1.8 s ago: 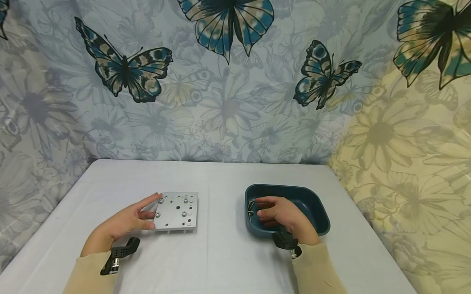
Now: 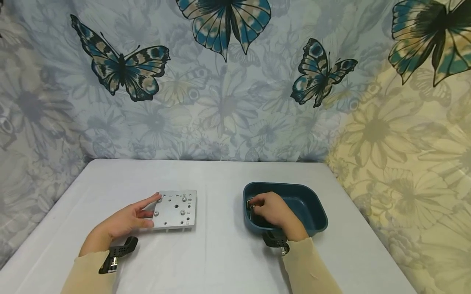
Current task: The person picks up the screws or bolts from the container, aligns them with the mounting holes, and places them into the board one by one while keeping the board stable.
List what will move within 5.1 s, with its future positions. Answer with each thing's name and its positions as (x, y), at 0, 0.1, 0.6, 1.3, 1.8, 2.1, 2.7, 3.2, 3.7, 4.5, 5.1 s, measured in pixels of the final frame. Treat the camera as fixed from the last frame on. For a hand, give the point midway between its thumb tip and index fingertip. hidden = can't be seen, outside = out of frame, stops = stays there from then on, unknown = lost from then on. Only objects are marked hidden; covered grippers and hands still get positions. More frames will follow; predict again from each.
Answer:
large silver bolt: (250, 203) (250, 202) (259, 192) (228, 184) (188, 194) (178, 200) (176, 202) (176, 204) stops
right hand: (258, 208) (258, 204) (266, 190) (236, 180) (193, 191) (184, 196) (181, 202) (180, 203) (180, 203) (255, 183) (257, 214)

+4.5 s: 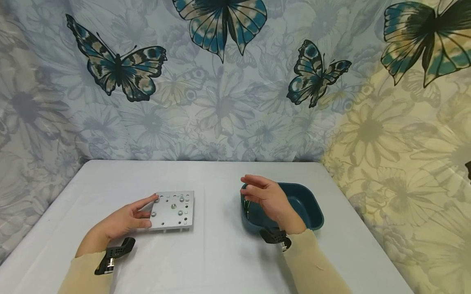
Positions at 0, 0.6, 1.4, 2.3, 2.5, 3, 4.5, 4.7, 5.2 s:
small silver screw: hidden hidden hidden (252, 205) (253, 205) (254, 190) (191, 199) (190, 199) (187, 202)
right hand: (252, 182) (254, 214) (255, 218) (258, 213) (259, 209) (259, 191) (196, 199) (194, 201) (193, 203)

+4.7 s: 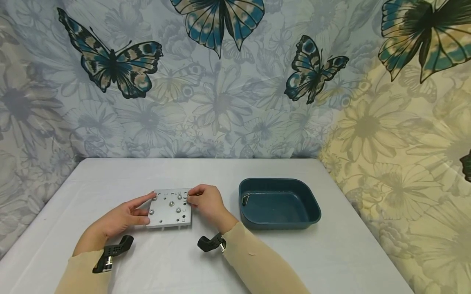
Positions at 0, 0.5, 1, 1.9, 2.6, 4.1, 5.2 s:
right hand: (192, 198) (191, 200) (192, 201) (244, 170) (255, 202) (254, 208) (255, 207)

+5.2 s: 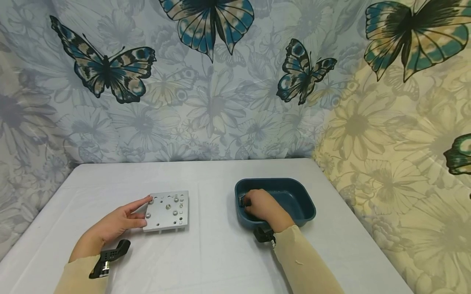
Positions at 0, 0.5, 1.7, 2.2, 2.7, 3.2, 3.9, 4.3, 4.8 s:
small silver screw: (245, 203) (253, 189) (214, 180) (197, 181) (188, 184) (182, 190) (182, 194) (181, 199) (181, 199)
right hand: (251, 207) (257, 192) (217, 181) (202, 181) (192, 186) (188, 190) (189, 191) (216, 170) (253, 184)

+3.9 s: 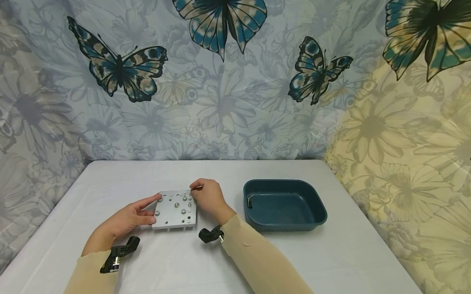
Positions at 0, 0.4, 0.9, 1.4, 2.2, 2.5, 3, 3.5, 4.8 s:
small silver screw: hidden hidden hidden hidden hidden (250, 204) (251, 203) (260, 186) (196, 205)
right hand: (198, 190) (225, 170) (262, 185) (259, 209) (257, 210) (257, 210) (260, 206) (266, 184) (201, 199)

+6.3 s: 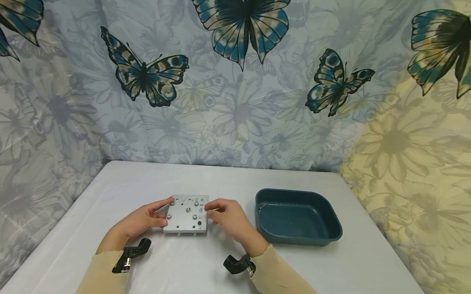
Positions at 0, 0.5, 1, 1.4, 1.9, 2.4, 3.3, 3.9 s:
silver bolt: hidden hidden hidden hidden hidden (262, 213) (261, 193) (220, 203)
right hand: (213, 210) (273, 190) (270, 214) (269, 216) (268, 219) (268, 220) (267, 193) (226, 200)

